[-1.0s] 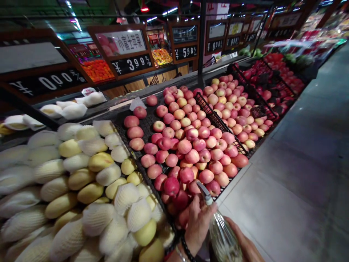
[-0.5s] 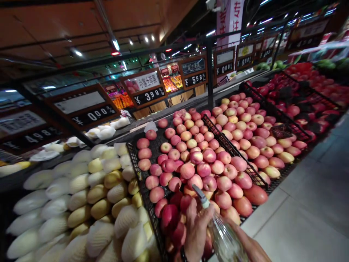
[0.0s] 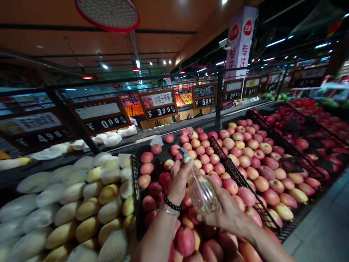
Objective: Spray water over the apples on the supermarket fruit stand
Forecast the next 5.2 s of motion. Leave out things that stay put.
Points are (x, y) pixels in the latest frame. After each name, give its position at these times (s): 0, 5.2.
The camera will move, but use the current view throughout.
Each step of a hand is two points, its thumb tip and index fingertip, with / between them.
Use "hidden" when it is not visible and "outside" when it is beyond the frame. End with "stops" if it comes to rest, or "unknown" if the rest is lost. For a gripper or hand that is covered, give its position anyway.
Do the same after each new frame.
clear spray bottle: (199, 186) (247, 235)
right hand: (199, 217)/(200, 177) outside/(242, 218)

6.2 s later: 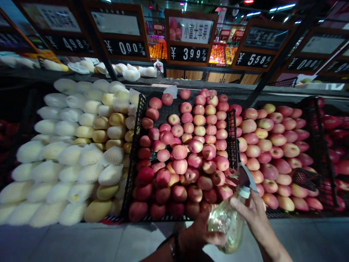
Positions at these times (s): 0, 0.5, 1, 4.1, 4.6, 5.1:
clear spray bottle: (230, 216) (218, 220) (226, 196) (322, 134) outside outside
left hand: (226, 243)/(232, 215) (220, 248)/(222, 224) (222, 230)/(221, 198) (334, 150)/(315, 145) outside/(345, 150) outside/(346, 194)
right hand: (229, 198)/(233, 178) (209, 190)/(211, 187) (221, 171)/(227, 167) (306, 113)/(305, 112) unknown

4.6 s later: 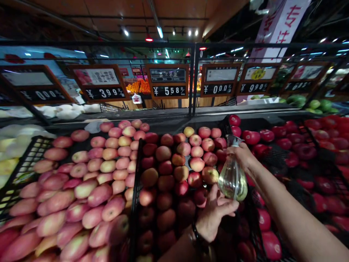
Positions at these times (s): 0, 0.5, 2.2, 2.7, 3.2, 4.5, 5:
clear spray bottle: (232, 175) (258, 244) outside outside outside outside outside
left hand: (238, 205)/(230, 188) outside/(251, 254) outside outside outside unknown

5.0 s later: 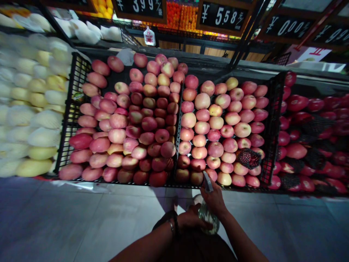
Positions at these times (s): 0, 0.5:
clear spray bottle: (208, 212) (235, 210)
right hand: (202, 188)/(202, 183) (239, 186)/(243, 191)

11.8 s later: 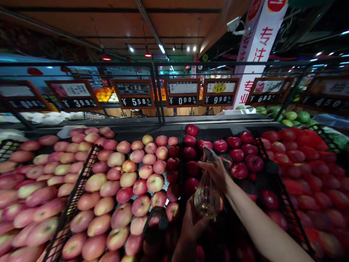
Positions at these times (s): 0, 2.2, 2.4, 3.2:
clear spray bottle: (208, 191) outside outside (280, 257)
left hand: (209, 216)/(202, 193) outside outside outside/(267, 252)
right hand: (199, 162)/(203, 163) (193, 235)/(198, 231) (196, 247)/(201, 245) unknown

